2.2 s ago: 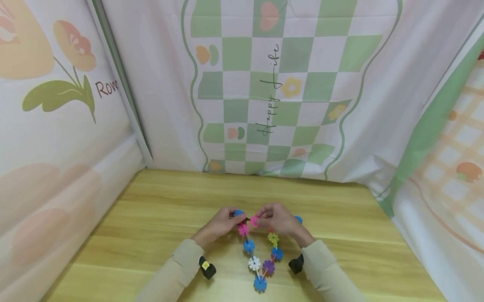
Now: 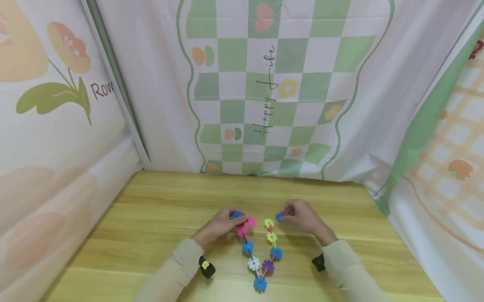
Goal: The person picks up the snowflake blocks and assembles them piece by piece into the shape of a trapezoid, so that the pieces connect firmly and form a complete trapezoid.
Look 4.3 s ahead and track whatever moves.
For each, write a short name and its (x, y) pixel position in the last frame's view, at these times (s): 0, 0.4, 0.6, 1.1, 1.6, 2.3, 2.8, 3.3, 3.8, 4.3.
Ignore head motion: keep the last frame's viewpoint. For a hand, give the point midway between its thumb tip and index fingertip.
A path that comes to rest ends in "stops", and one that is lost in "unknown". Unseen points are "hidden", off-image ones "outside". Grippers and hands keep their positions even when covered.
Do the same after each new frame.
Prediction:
blue snowflake block: (280, 216) (261, 221) (259, 222) (256, 219) (254, 223) hidden hidden hidden hidden hidden
left hand: (257, 217) (256, 216) (256, 216) (257, 219) (252, 217) (255, 235) (252, 229) (253, 226) stops
right hand: (290, 218) (273, 223) (270, 224) (265, 222) (277, 218) (259, 227) (260, 224) (259, 223) (258, 224) (287, 228)

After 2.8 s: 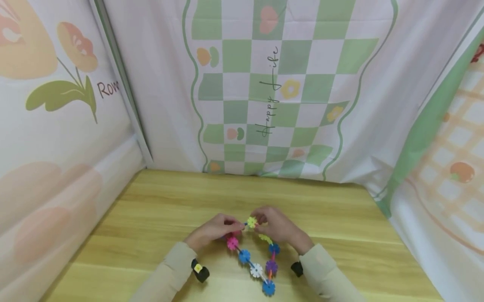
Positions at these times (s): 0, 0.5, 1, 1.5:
right hand: (262, 223) (260, 223) (259, 223) (289, 228)

